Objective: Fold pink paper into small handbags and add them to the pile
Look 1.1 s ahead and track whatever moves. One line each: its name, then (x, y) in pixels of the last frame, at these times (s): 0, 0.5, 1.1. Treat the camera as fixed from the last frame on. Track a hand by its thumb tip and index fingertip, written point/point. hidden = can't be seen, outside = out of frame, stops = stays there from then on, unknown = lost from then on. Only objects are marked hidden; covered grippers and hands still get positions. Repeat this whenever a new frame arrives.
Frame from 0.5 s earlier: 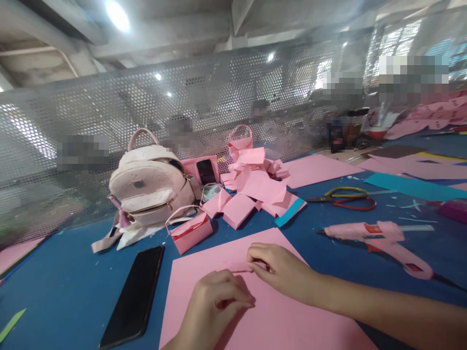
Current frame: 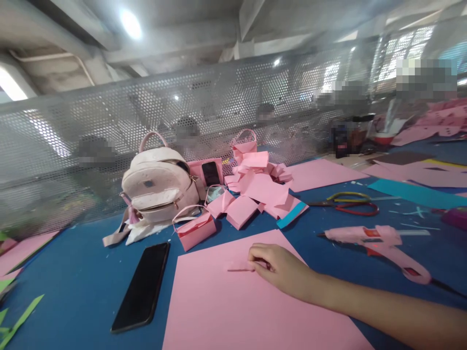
right hand: (256, 263)/(265, 269) (255, 268)/(256, 277) (253, 268)/(250, 273)

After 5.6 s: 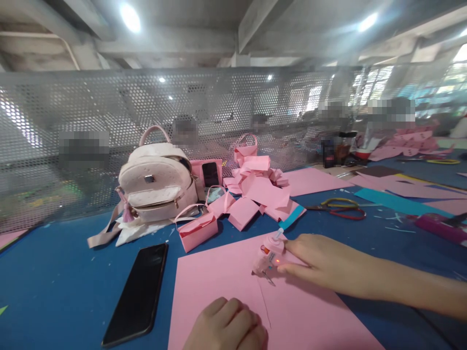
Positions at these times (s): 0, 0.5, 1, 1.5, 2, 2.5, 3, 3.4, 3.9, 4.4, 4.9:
pink hot glue gun: (271, 254) (276, 261) (280, 270) (281, 271) (282, 272) (286, 282) (290, 291) (292, 295) (296, 302) (296, 302) (286, 278)
right hand: (279, 258)/(291, 271) (289, 271)/(302, 282) (293, 278)/(306, 288) (292, 277)/(305, 287) (295, 278)/(305, 289) (300, 290)/(311, 298) (303, 300)/(311, 305) (305, 303)/(316, 311) (308, 311)/(317, 318) (312, 315)/(320, 321) (299, 288)/(308, 295)

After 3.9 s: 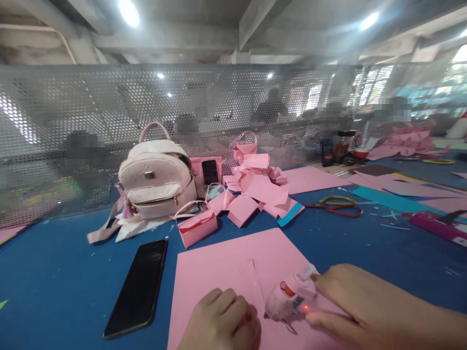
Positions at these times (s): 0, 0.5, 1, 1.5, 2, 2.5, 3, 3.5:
pink hot glue gun: (293, 295) (293, 295) (284, 272) (275, 252) (267, 239) (271, 239) (276, 247) (271, 237)
left hand: (249, 302)/(253, 324) (250, 303)/(257, 319) (250, 304)/(258, 318) (249, 303)/(256, 318) (247, 300)/(254, 314) (248, 297)/(253, 312) (246, 301)/(253, 315) (248, 303)/(253, 319)
right hand: (305, 303)/(313, 310) (308, 307)/(316, 313) (296, 282)/(304, 288) (286, 260)/(296, 268) (276, 246)/(281, 252) (281, 244)/(289, 253) (287, 253)/(296, 262) (280, 244)/(282, 250)

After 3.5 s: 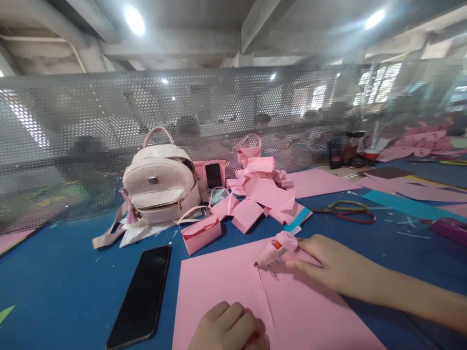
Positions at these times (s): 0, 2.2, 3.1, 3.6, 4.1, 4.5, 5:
narrow pink paper strip: (264, 298) (274, 302) (275, 297) (271, 291) (272, 294) (271, 300) (271, 299)
pink hot glue gun: (279, 248) (406, 239) stops
left hand: (256, 319)/(261, 338) (275, 327)/(281, 337) (266, 321)/(275, 332) (260, 313)/(269, 318) (255, 312)/(264, 313) (260, 312)/(269, 315) (263, 315)/(272, 319)
right hand: (288, 255)/(290, 261) (349, 273)/(361, 288) (283, 257)/(280, 259) (277, 263)/(277, 265) (282, 285)/(280, 284) (279, 314)/(278, 309) (279, 313)/(281, 311)

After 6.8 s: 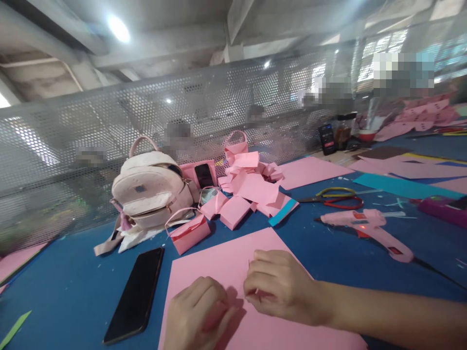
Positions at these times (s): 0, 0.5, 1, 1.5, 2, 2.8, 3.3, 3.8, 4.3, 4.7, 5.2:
narrow pink paper strip: (243, 288) (220, 241) (197, 240) (188, 243) (189, 241) (191, 240) (191, 240) (190, 243) (187, 238) stops
left hand: (232, 298)/(228, 311) (171, 238)/(174, 233) (180, 236)/(174, 217) (177, 238)/(181, 233) (174, 243)/(180, 234) (172, 246)/(178, 237) stops
right hand: (250, 287)/(251, 294) (221, 240)/(222, 241) (189, 239)/(192, 238) (175, 252)/(176, 249) (177, 243)/(176, 243) (175, 241)/(172, 243) (174, 240)/(173, 240) (169, 238)/(171, 238) (201, 231)/(197, 227) (200, 234)/(199, 229) (199, 231)/(199, 231)

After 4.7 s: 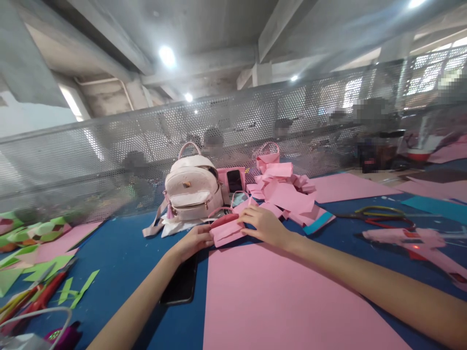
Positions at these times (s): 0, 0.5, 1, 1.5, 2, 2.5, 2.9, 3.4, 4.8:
narrow pink paper strip: (228, 233) (228, 234) (228, 234) (228, 233) (229, 234) (235, 234) (238, 239) (241, 240) (243, 235)
small pink paper handbag: (228, 230) (227, 231) (227, 231) (228, 230) (228, 230) (234, 232) (238, 236) (240, 236) (243, 230)
left hand: (217, 238)/(223, 229) (216, 238)/(222, 230) (217, 239)/(222, 230) (216, 237)/(222, 229) (218, 238)/(223, 227) (223, 237)/(221, 220) (240, 250)/(223, 221) (236, 244)/(224, 224) (235, 235)/(233, 227)
right hand: (240, 230)/(239, 226) (240, 228)/(239, 228) (241, 229)/(241, 229) (241, 228)/(240, 229) (244, 228)/(244, 229) (251, 230)/(254, 228) (253, 234)/(257, 236) (251, 236)/(255, 214) (256, 231)/(252, 227)

